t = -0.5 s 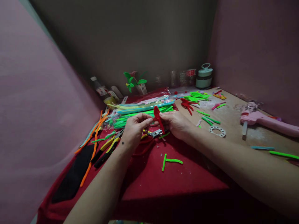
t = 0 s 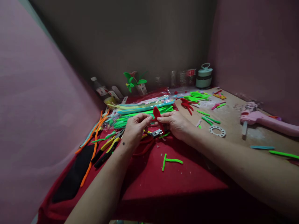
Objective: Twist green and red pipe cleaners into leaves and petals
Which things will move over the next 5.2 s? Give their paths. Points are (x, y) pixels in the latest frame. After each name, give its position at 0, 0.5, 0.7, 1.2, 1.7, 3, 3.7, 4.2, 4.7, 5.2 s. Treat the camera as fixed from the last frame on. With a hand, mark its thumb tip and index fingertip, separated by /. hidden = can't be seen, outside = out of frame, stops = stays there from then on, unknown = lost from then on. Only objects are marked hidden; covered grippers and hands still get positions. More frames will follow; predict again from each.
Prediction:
red pipe cleaner petal: (157, 116) (154, 121) (153, 122) (153, 120) (153, 120) (155, 123) (154, 121) (155, 122) (159, 116) (160, 117)
left hand: (154, 117)/(153, 120) (156, 125)/(157, 117) (155, 126)/(156, 122) (155, 124)/(155, 123) (155, 123)/(154, 123) (158, 120)/(156, 122) (160, 121)/(158, 125) (146, 112)/(147, 110) (157, 121)/(156, 125) (157, 120)/(157, 122)
right hand: (155, 118)/(155, 120) (152, 125)/(158, 128) (153, 128)/(157, 131) (154, 126)/(158, 130) (155, 127)/(158, 130) (156, 129)/(159, 131) (157, 128)/(159, 131) (156, 125)/(160, 128) (158, 119)/(161, 121) (159, 116)/(160, 118)

